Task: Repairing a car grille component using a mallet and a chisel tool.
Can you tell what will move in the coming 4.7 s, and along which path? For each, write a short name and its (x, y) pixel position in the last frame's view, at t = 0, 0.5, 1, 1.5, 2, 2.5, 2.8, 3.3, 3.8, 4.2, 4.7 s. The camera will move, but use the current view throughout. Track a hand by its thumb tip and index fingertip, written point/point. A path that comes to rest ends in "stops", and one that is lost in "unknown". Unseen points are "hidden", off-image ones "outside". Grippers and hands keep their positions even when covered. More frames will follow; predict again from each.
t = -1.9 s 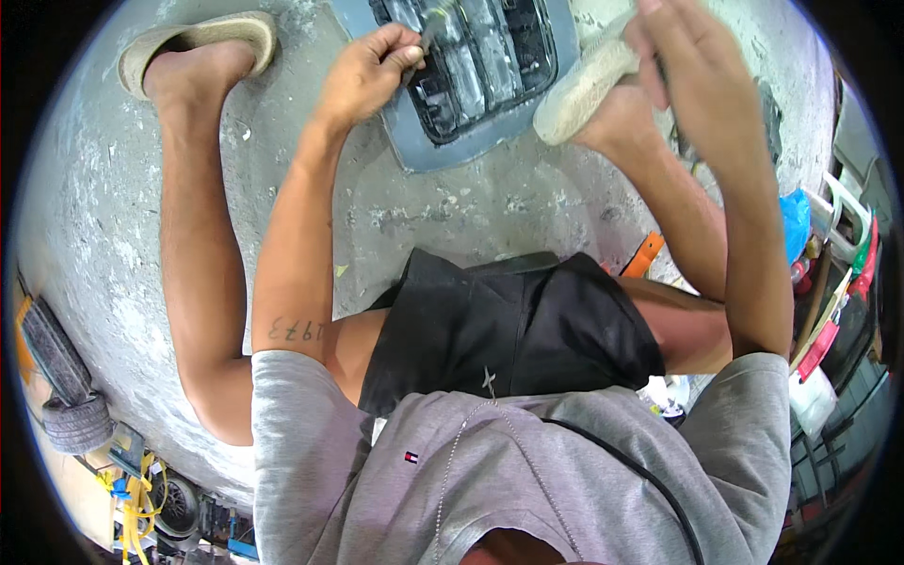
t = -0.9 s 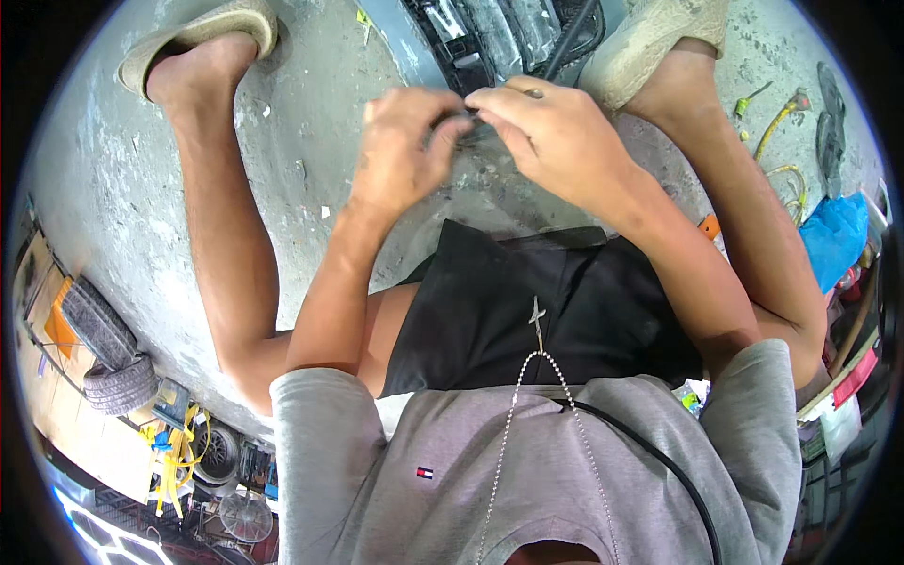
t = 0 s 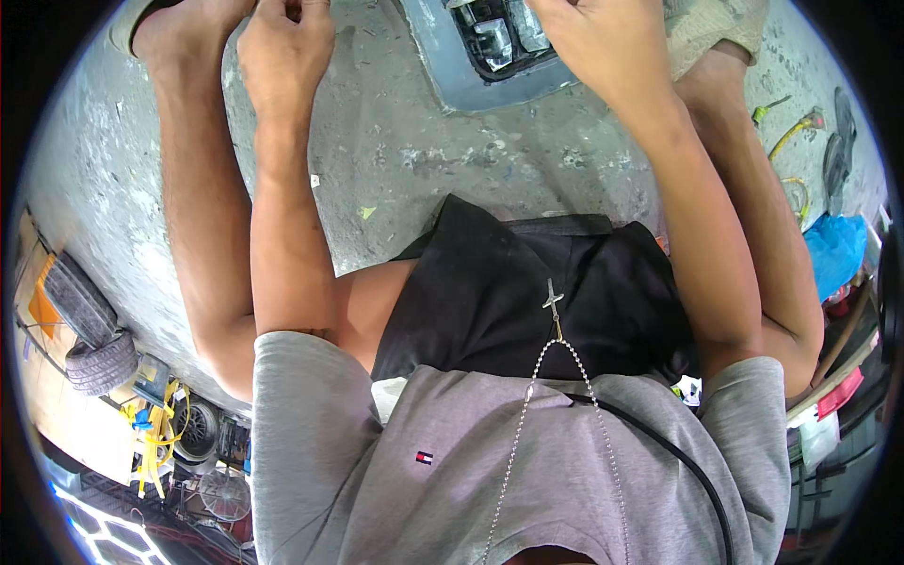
flat metal chisel: hidden hidden hidden hidden (442, 4) (576, 68) (546, 95) (547, 102) (545, 117) (502, 79) (499, 77)
left hand: outside (427, 20)/outside (424, 23)/outside (427, 23)/outside (423, 27)/outside (442, 13)/(433, 8) (435, 82)/(426, 98) (496, 87)/(505, 93) (534, 114)/(530, 114) (437, 67)/(426, 76) (443, 67)/(440, 73)
right hand: outside outside outside outside outside (591, 80)/(594, 56) (568, 112)/(574, 95) (563, 121)/(567, 101) (550, 136)/(541, 115) (509, 83)/(525, 90) (507, 79)/(533, 85)

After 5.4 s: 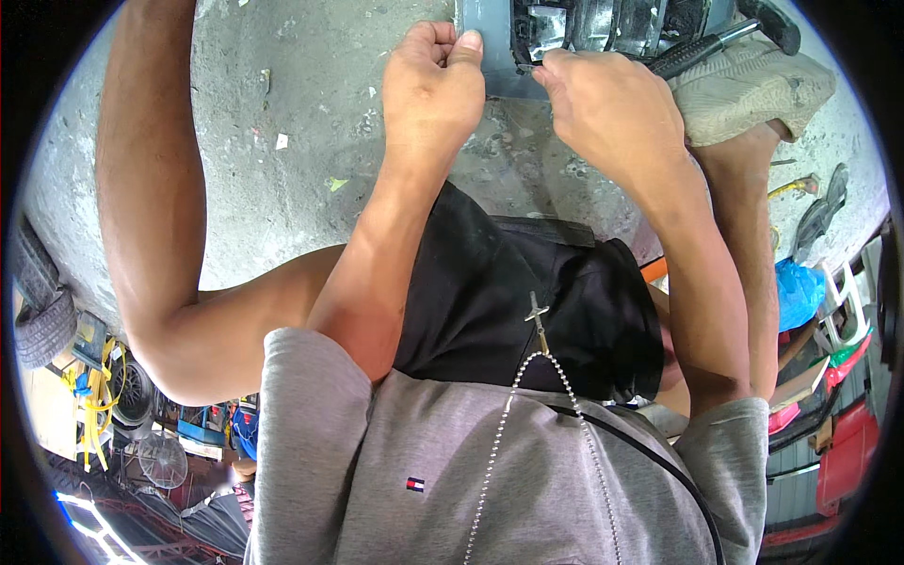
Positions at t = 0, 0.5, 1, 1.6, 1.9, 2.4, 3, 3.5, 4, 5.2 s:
flat metal chisel: (540, 59) (529, 54) (529, 58) (528, 63) (528, 66) (520, 62) (524, 63) (527, 64) hidden (530, 67)
left hand: (473, 34)/(469, 41) (468, 31)/(459, 42) (506, 46)/(456, 32) (511, 46)/(469, 29) (489, 54)/(471, 38) (503, 47)/(484, 37) (493, 47)/(436, 23) (457, 35)/(464, 34) (492, 44)/(458, 7) (455, 18)/(434, 12)
right hand: (551, 80)/(561, 81) (537, 87)/(543, 84) (509, 71)/(519, 78) (533, 72)/(538, 79) (549, 74)/(552, 88) (539, 68)/(549, 91) (529, 69)/(533, 81) (535, 70)/(532, 95) (533, 40)/(519, 85) (546, 72)/(562, 96)

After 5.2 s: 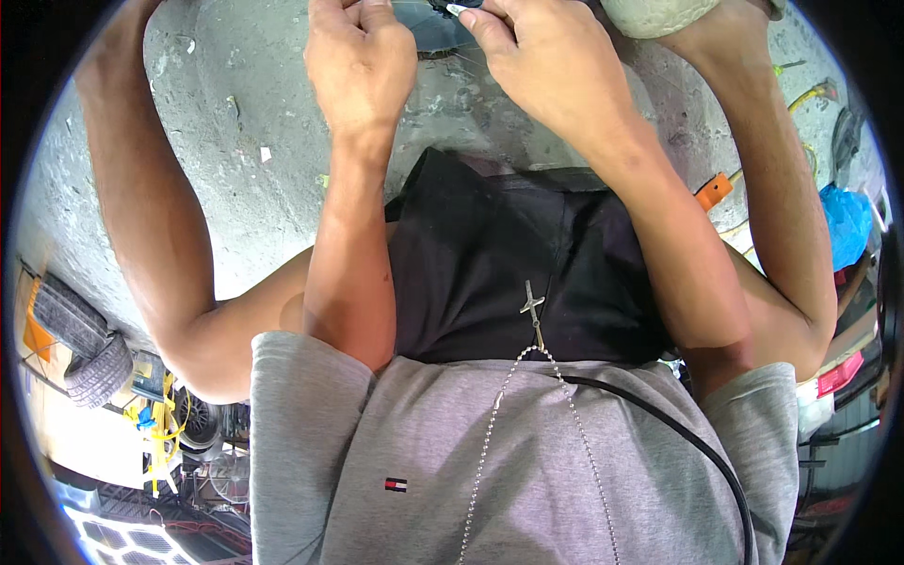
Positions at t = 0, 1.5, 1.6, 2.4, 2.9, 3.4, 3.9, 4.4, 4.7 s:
left hand: outside (447, 16)/outside (444, 18)/outside (435, 29)/outside (437, 26)/(407, 0) (448, 20)/outside (448, 22)/outside (452, 11)/outside (445, 16)/(394, 7)
right hand: (478, 9)/(510, 29) (485, 23)/(499, 23) (483, 12)/(503, 21) (480, 17)/(500, 24) (473, 6)/(504, 14) (491, 18)/(507, 23) (490, 19)/(502, 21) (499, 18)/(501, 11) (490, 19)/(505, 20)

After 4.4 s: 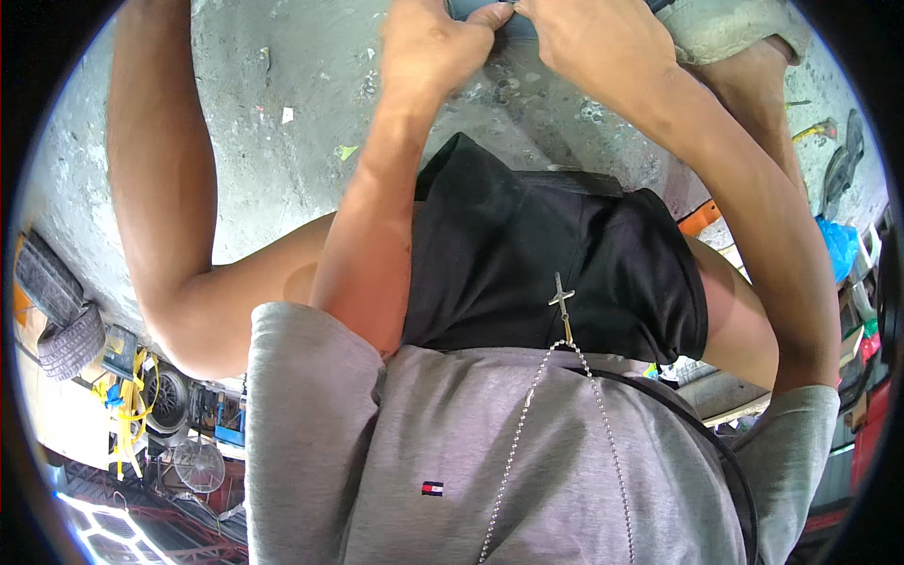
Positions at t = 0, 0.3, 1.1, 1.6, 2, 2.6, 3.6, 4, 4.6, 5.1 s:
flat metal chisel: hidden hidden (484, 20) (536, 14) (523, 13) hidden (532, 25) (523, 23) (520, 38) (510, 1)
left hand: (507, 7)/outside (493, 10)/outside outside outside outside outside (483, 9)/outside (482, 13)/outside outside outside
right hand: (550, 22)/(550, 16) (541, 21)/(552, 25) (500, 25)/(495, 45) (552, 19)/(566, 37) (540, 16)/(555, 31) (531, 13)/(539, 14) (545, 24)/(557, 45) (537, 23)/(548, 44) (530, 40)/(541, 60) (527, 7)/(544, 22)

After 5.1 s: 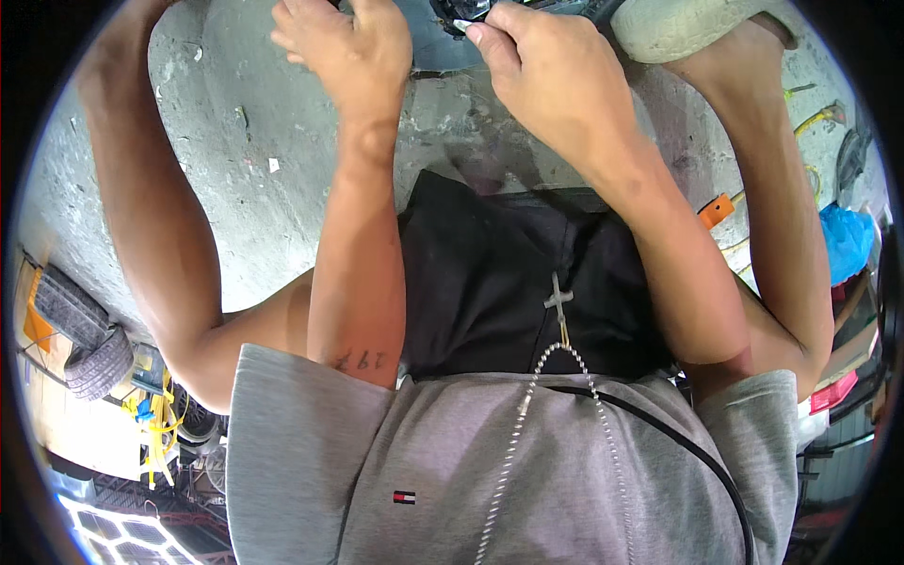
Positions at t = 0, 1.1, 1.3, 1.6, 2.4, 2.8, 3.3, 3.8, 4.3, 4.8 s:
flat metal chisel: (466, 27) hidden hidden hidden (493, 28) (486, 50) (506, 31) (516, 48) (462, 43) (517, 45)
left hand: outside (396, 9)/(389, 7) (407, 4)/(411, 2) (455, 12)/(412, 9) (399, 16)/outside (452, 38)/(438, 28) (367, 27)/(366, 22) (465, 46)/(398, 28) (426, 12)/(428, 26) (267, 5)/outside
right hand: (483, 31)/(507, 43) (495, 39)/(508, 40) (496, 34)/(513, 39) (473, 17)/(494, 18) (510, 38)/(514, 41) (495, 55)/(502, 36) (566, 45)/(578, 53) (567, 68)/(564, 52) (500, 56)/(503, 51) (572, 54)/(578, 56)

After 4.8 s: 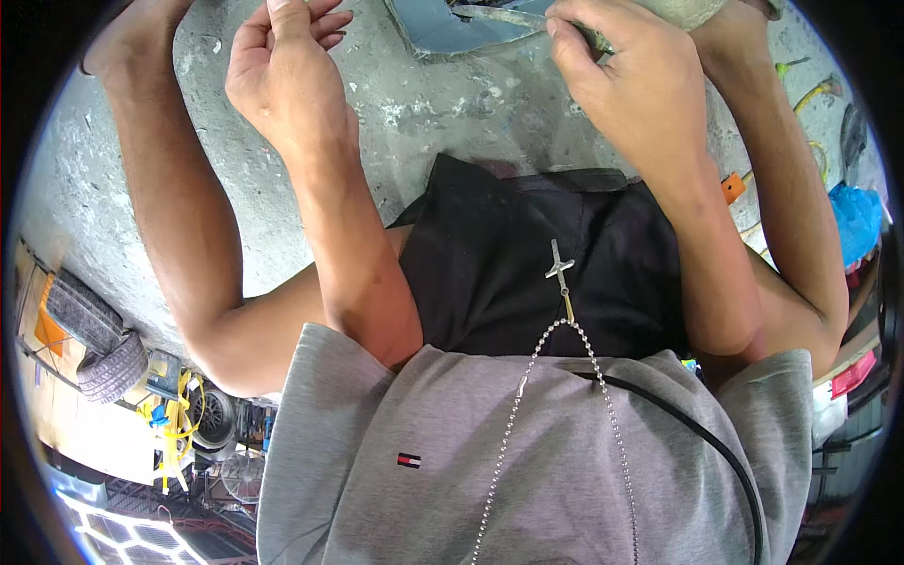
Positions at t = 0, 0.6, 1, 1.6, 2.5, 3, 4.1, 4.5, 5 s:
flat metal chisel: (520, 18) outside outside outside outside outside outside outside outside
black rubber mallet: outside outside outside (782, 71) (717, 88) (830, 112) (572, 136) (571, 132) (576, 139)
left hand: outside (479, 22)/outside outside outside outside/(474, 0) outside outside outside outside
right hand: (571, 23)/(578, 26) (523, 4)/outside unknown

